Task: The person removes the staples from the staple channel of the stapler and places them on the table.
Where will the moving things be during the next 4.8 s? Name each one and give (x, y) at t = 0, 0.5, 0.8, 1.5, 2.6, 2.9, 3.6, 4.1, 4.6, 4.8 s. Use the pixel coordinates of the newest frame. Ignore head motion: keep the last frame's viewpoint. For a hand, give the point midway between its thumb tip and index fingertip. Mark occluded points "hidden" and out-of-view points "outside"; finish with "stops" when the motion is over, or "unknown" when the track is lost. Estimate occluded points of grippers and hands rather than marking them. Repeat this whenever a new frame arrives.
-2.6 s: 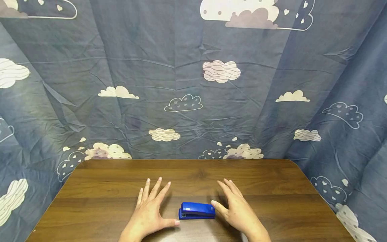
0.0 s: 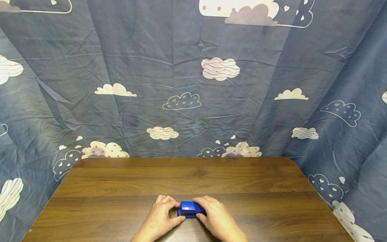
right hand: (200, 205) (200, 206) (201, 205) (203, 205) (207, 205) (207, 205) (209, 205) (210, 204) stops

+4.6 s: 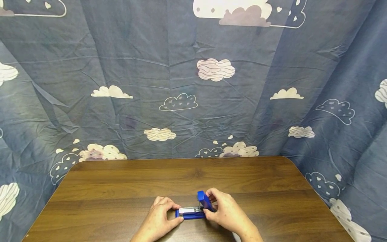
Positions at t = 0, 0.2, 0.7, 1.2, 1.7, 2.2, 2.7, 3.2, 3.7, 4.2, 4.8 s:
right hand: (210, 204) (210, 204) (212, 204) (212, 203) (212, 205) (214, 205) (215, 206) stops

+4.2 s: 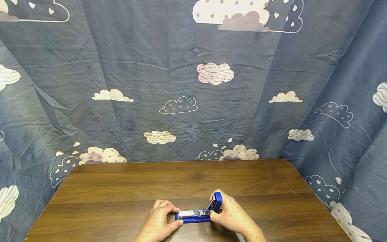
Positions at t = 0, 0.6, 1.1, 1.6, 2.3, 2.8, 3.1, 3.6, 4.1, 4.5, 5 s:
right hand: (217, 207) (218, 208) (221, 206) (229, 205) (231, 204) (219, 198) (208, 209) (201, 216) (200, 216) stops

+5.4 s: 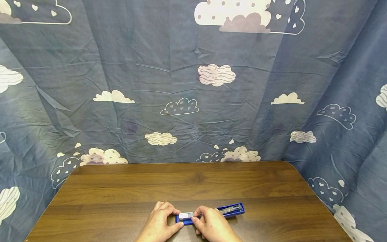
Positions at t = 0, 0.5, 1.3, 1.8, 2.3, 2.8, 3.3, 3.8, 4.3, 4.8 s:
silver strip of staples: (191, 215) (191, 215) (194, 215) (193, 219) (191, 223) (190, 236) hidden hidden hidden hidden
right hand: (198, 219) (197, 218) (200, 214) (201, 215) (200, 223) (199, 233) (200, 241) stops

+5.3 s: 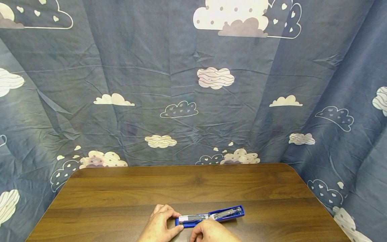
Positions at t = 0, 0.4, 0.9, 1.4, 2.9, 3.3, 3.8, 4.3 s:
right hand: outside outside (197, 234) (196, 223) (194, 226) (193, 226) stops

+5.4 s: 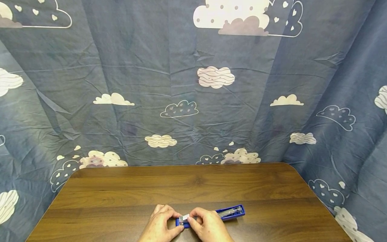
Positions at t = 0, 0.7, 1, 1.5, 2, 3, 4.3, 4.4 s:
silver strip of staples: (186, 217) (186, 217) (185, 219) (184, 221) (182, 225) (186, 239) stops
right hand: (193, 217) (194, 218) (194, 220) (193, 221) (192, 225) (195, 240) stops

